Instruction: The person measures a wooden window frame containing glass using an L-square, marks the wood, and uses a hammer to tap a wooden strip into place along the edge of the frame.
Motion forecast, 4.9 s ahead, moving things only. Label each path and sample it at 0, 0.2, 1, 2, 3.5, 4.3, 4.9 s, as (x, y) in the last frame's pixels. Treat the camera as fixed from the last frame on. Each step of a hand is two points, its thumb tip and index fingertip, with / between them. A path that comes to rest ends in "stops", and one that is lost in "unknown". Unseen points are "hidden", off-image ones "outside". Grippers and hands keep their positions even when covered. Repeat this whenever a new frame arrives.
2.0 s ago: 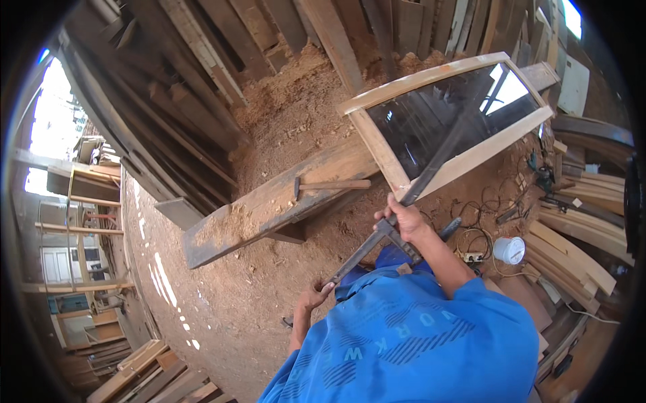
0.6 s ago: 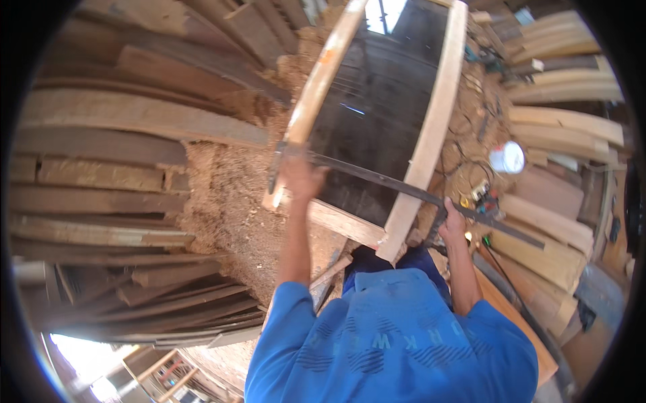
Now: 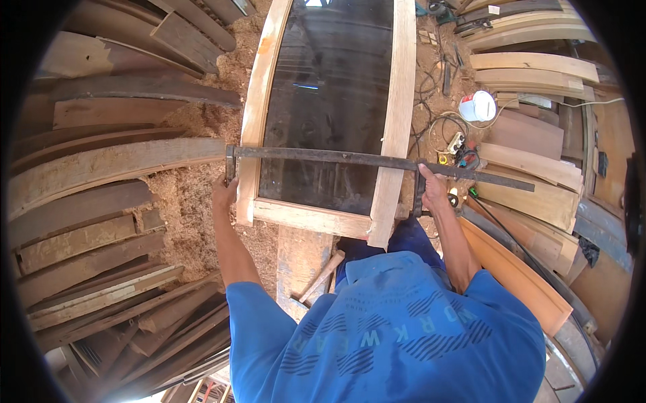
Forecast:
long metal bar clamp: (382, 161) (373, 160) (382, 164) (372, 158) (390, 164) (392, 166) (394, 168)
left hand: (235, 179)/(231, 175) (239, 176)/(234, 175) (236, 169)/(231, 173) (237, 167)/(232, 172) (230, 169)/(226, 172) stops
right hand: (421, 166)/(419, 168) (413, 175)/(414, 180) (414, 185)/(415, 186) (402, 210)/(392, 207) (423, 222)/(431, 215) (421, 216)/(427, 222) (444, 209)/(443, 209)

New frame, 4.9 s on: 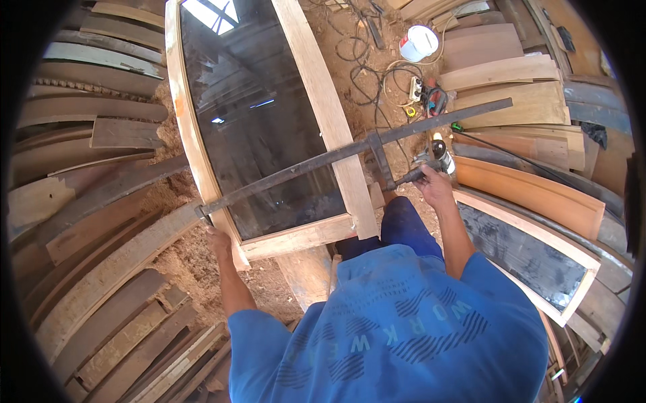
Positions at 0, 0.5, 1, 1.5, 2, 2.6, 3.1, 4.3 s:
long metal bar clamp: (353, 150) (352, 149) (352, 148) (354, 148) (354, 148) (353, 149) (330, 156) (345, 154)
right hand: (423, 165)/(423, 164) (429, 167)/(428, 162) (429, 167)/(429, 158) (431, 163)/(433, 155) (431, 164)/(434, 156) (427, 159)/(434, 149) (376, 178)/(377, 154) (406, 194)/(412, 181)

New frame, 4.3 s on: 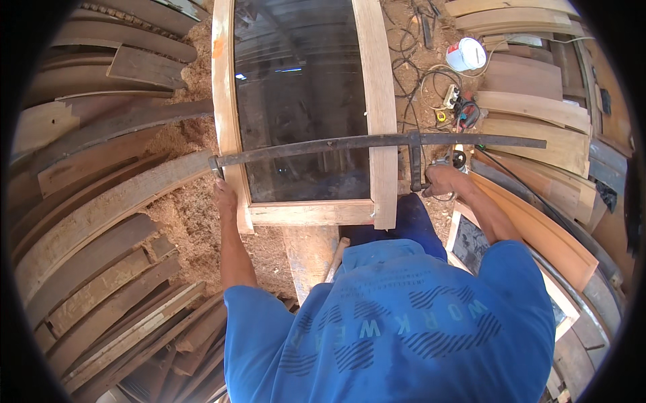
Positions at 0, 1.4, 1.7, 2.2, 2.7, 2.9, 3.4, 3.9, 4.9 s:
long metal bar clamp: (378, 141) (367, 140) (370, 138) (370, 139) (365, 140) (377, 140) stops
left hand: (220, 178)/(221, 182) (218, 194)/(227, 193) (239, 234)/(249, 234) (249, 219)/(252, 213) (215, 195)/(212, 198) (226, 178)/(224, 185) (222, 181)/(221, 187) stops
right hand: (427, 196)/(435, 185) (411, 163)/(414, 162) (415, 164)/(416, 161) (410, 162)/(411, 162) (410, 161)/(413, 163) (413, 162)/(418, 162) (437, 192)/(439, 175) (431, 198)/(432, 180) (394, 197)/(390, 194)

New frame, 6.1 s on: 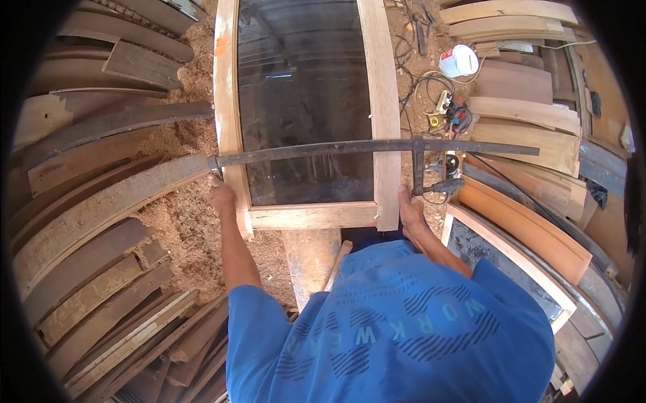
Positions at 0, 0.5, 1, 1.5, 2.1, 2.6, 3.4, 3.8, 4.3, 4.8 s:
long metal bar clamp: (376, 146) (376, 146) (367, 146) (355, 149) (366, 149) (372, 146) (374, 153) stops
left hand: (210, 174)/(218, 186) (210, 173)/(217, 189) (218, 183)/(223, 185) (222, 188)/(229, 195) (219, 185)/(222, 188) (369, 235)/(369, 233) (371, 206)/(370, 206) (372, 207)/(368, 204) (364, 215)/(360, 209) (368, 210)/(361, 204)
right hand: (400, 187)/(392, 195) (429, 190)/(436, 184) (430, 197)/(437, 186) (436, 188)/(439, 179) (427, 192)/(433, 183) (424, 196)/(428, 187) (438, 198)/(437, 185) (435, 188)/(436, 175) (426, 195)/(424, 177) (432, 196)/(427, 182)

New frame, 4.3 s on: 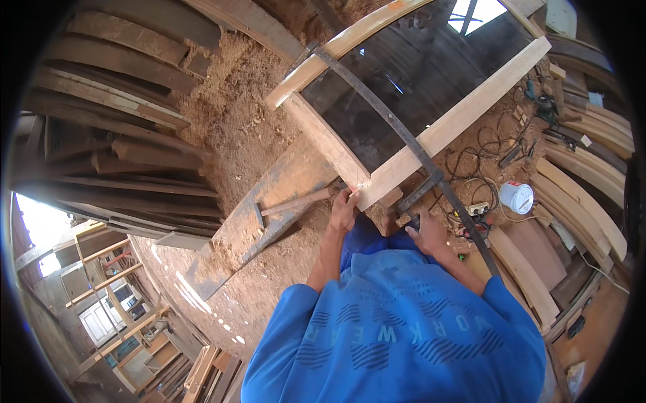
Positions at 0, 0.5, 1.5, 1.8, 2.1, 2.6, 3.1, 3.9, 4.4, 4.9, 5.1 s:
long metal bar clamp: (417, 150) (419, 148) (384, 144) stops
wooden-handled hammer: (291, 205) (291, 205) (315, 195) (342, 221) (341, 231) (357, 210) (340, 219) (342, 212) (325, 131) (260, 95) (258, 100)
left hand: (358, 190)/(359, 187) (365, 192)/(363, 186) (324, 241)/(329, 243) (293, 134)/(291, 140) (310, 112)/(314, 116) (311, 112)/(315, 116) (311, 112)/(315, 117) (312, 113)/(316, 117) (303, 103)/(305, 103) (309, 98)/(312, 98) (308, 94)/(316, 101)
right hand: (411, 228)/(422, 216) (414, 234)/(420, 223) (337, 214)/(341, 205) (361, 250)/(367, 239) (360, 254)/(365, 243) (361, 243)/(368, 236) (354, 245)/(362, 237) (352, 239)/(361, 229) (347, 158)/(346, 134) (294, 89)/(274, 84) (286, 93)/(271, 84)

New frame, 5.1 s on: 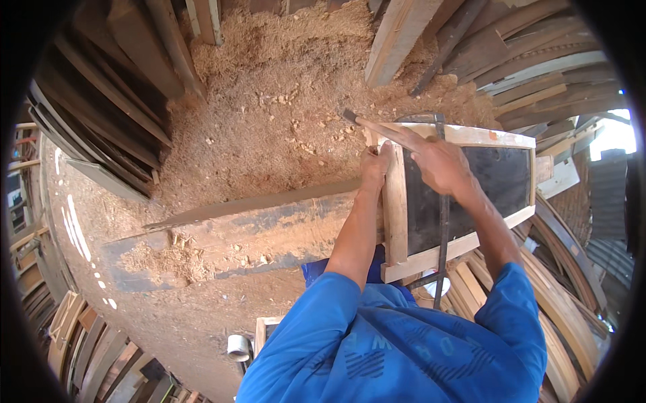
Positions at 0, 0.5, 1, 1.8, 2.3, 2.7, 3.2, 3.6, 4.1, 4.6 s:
wooden-handled hammer: (386, 132) (416, 181) (410, 177) (419, 150) (387, 128) (308, 113) (335, 120) (374, 104) (387, 128) (404, 207)
left hand: (387, 141)/(384, 149) (381, 143)/(377, 147) (377, 143)/(373, 146) (389, 151)/(378, 155) (398, 164)/(381, 164) (397, 165)/(382, 162) (396, 164)/(385, 163) (394, 165)/(385, 166) (400, 155)/(391, 156) (349, 111)/(342, 114)
right hand: (422, 160)/(410, 132) (416, 200)/(423, 180) (414, 192)/(418, 176) (421, 178)/(427, 149) (406, 133)/(382, 111) (363, 127)/(332, 105) (379, 126)/(347, 107) (400, 134)/(382, 98) (421, 138)/(404, 119) (403, 236)/(401, 233)

